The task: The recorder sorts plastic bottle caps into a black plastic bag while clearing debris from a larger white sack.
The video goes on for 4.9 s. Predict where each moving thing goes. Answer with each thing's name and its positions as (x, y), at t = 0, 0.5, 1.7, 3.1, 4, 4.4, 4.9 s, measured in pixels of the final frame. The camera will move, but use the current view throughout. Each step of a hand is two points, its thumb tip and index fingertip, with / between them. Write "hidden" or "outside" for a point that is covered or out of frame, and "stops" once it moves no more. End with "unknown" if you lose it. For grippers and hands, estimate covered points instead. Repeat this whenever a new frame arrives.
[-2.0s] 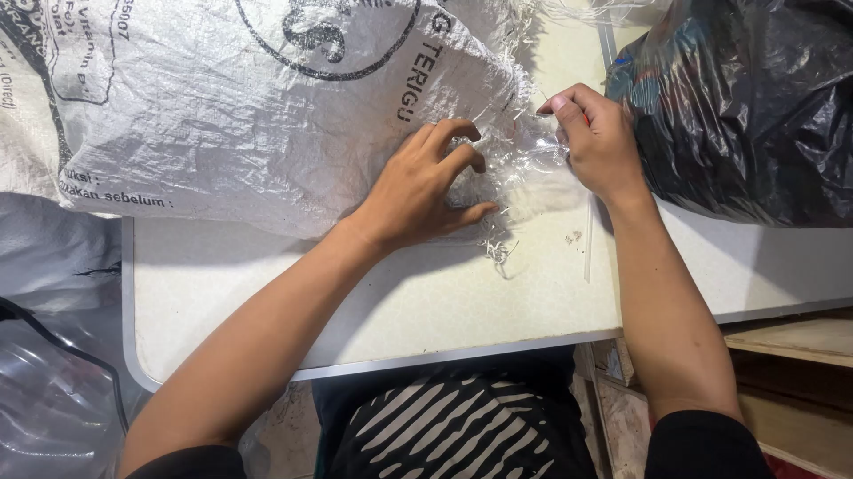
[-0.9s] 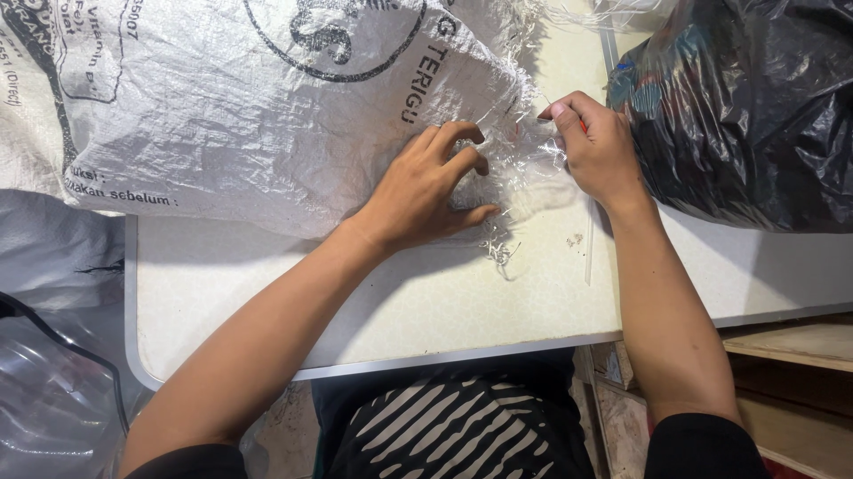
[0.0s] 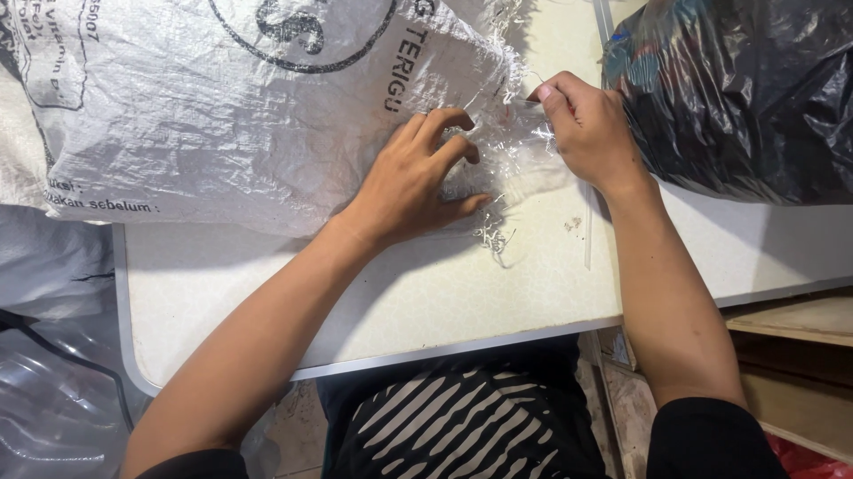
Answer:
clear plastic bottle with red cap: (509, 150) (509, 152) (494, 118) (670, 6) outside outside outside
left hand: (485, 200)/(467, 156) (484, 202)/(469, 155) (478, 166)/(453, 128) outside outside outside (482, 87)/(490, 40)
right hand: (545, 88)/(540, 100) (540, 87)/(538, 98) (581, 70)/(560, 41) (668, 81)/(696, 47) outside outside (542, 70)/(536, 56)

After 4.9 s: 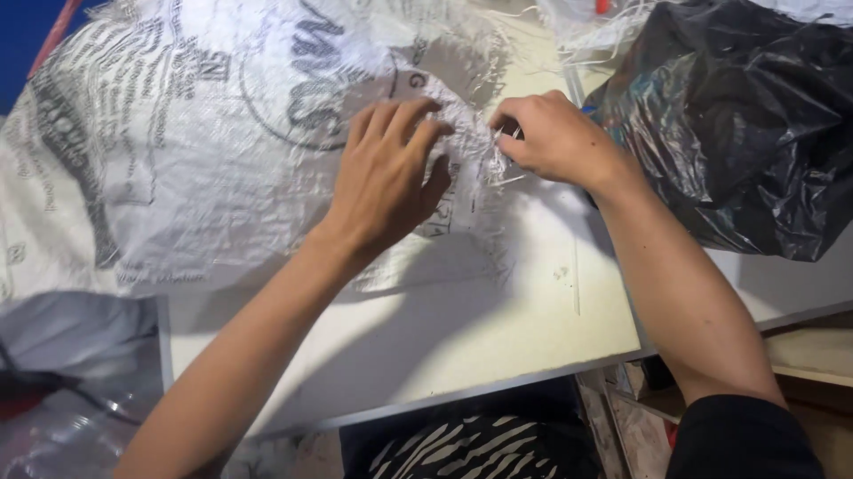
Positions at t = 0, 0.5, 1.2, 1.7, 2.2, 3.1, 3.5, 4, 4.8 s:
clear plastic bottle with red neck ring: hidden hidden (455, 170) (481, 147) (474, 143) (492, 152) (514, 134) (514, 147) (447, 215)
left hand: (443, 165)/(444, 127) (420, 232)/(414, 178) (422, 230)/(408, 178) (421, 229)/(409, 178) (424, 229)/(404, 171) (420, 230)/(421, 186) (422, 230)/(429, 202) (428, 229)/(406, 176) (427, 265)/(411, 193)
right hand: (501, 139)/(495, 125) (455, 183)/(446, 150) (459, 176)/(458, 167) (515, 117)/(516, 116) (521, 116)/(519, 106) (584, 110)/(546, 95) (612, 99)/(571, 72) (602, 92)/(586, 78) (472, 151)/(468, 150)

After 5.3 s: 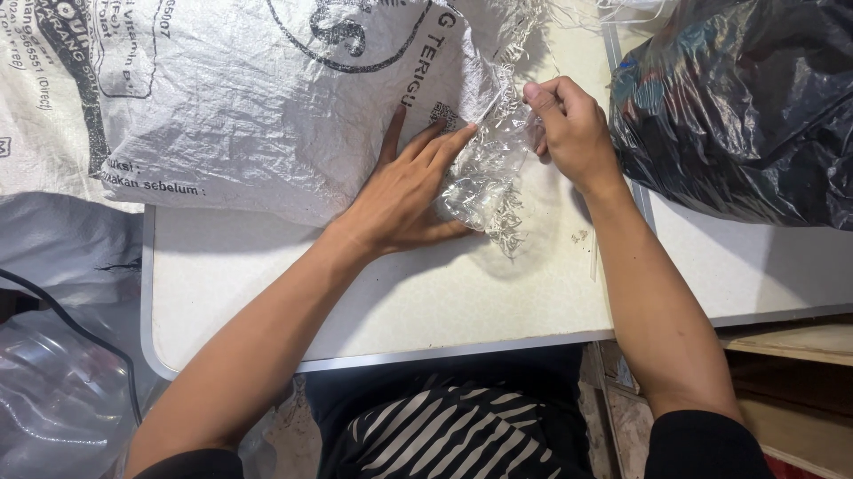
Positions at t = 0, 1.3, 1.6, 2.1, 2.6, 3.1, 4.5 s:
left hand: (478, 241)/(469, 121) (483, 257)/(479, 135) (487, 258)/(478, 135) (489, 253)/(481, 135) stops

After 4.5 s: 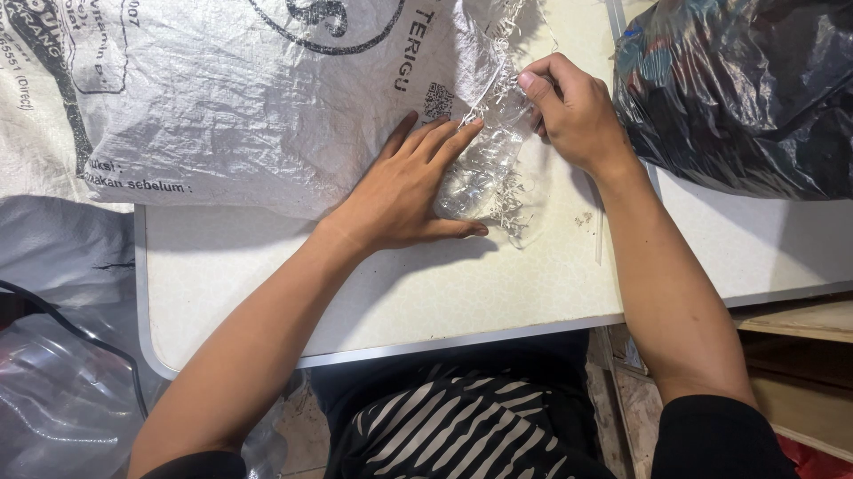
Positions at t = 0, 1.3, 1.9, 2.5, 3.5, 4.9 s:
clear plastic bottle with red neck ring: (485, 157) (483, 156) (481, 139) (478, 66) (431, 88) (427, 111)
left hand: (487, 241)/(476, 117) (484, 236)/(475, 116) (460, 188)/(469, 114) (461, 147)/(396, 56) (460, 152)/(434, 94) (459, 174)/(447, 137)
right hand: (521, 76)/(523, 83) (530, 70)/(522, 84) (563, 56)/(538, 76) (597, 28)/(569, 50) (507, 96)/(499, 91) (488, 112)/(491, 115)

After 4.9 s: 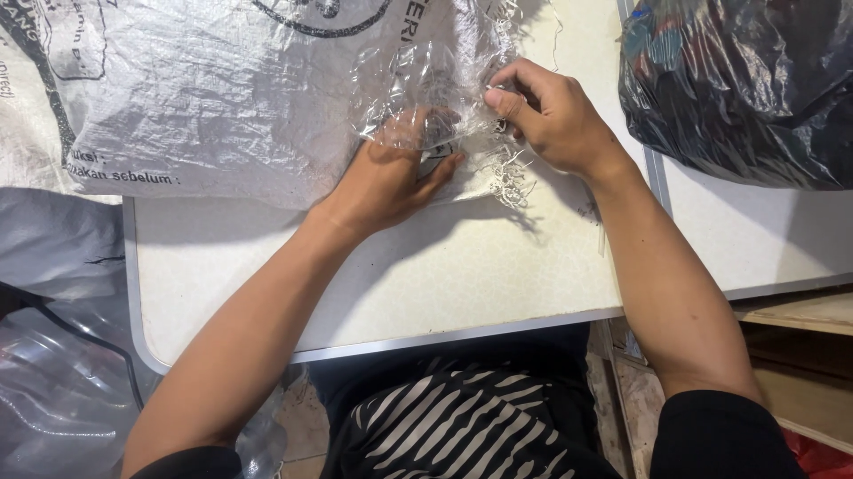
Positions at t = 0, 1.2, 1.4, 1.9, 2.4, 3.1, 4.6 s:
left hand: (457, 162)/(445, 123) (455, 164)/(434, 154) (457, 165)/(441, 142) (454, 167)/(435, 156) (455, 170)/(443, 140) (456, 173)/(451, 131) (455, 172)/(452, 129)
right hand: (487, 96)/(491, 100) (504, 78)/(496, 90) (506, 79)/(495, 92) (502, 84)/(494, 94) (498, 86)/(495, 99) stops

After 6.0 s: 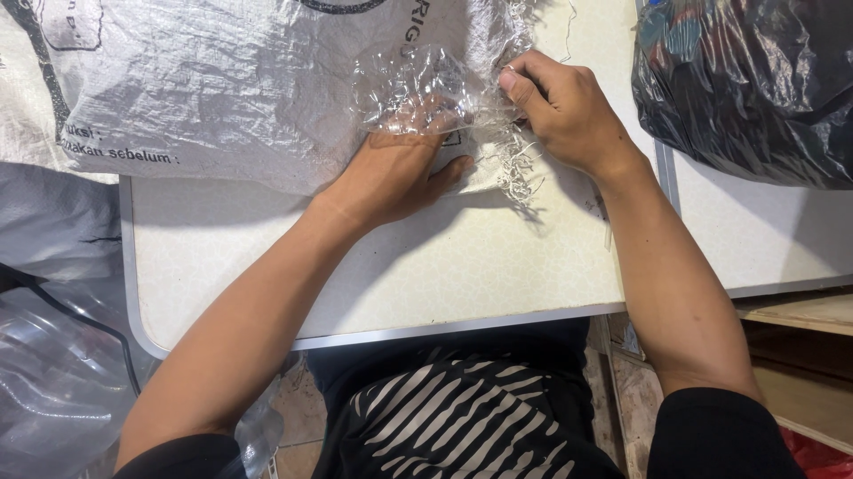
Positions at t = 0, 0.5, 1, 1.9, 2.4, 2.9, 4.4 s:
clear plastic bottle with red neck ring: (426, 92) (428, 90) (426, 91) (440, 81) (559, 9) outside (601, 40)
left hand: (461, 162)/(458, 119) (465, 161)/(458, 118) (462, 162)/(460, 117) (464, 163)/(458, 117) (465, 167)/(468, 118) (466, 165)/(463, 121) (535, 82)/(522, 41)
right hand: (505, 77)/(508, 89) (503, 77)/(508, 90) (504, 78)/(509, 87) (532, 52)/(516, 78) outside/(612, 14) (735, 40)/(771, 15) (792, 66)/(848, 22)

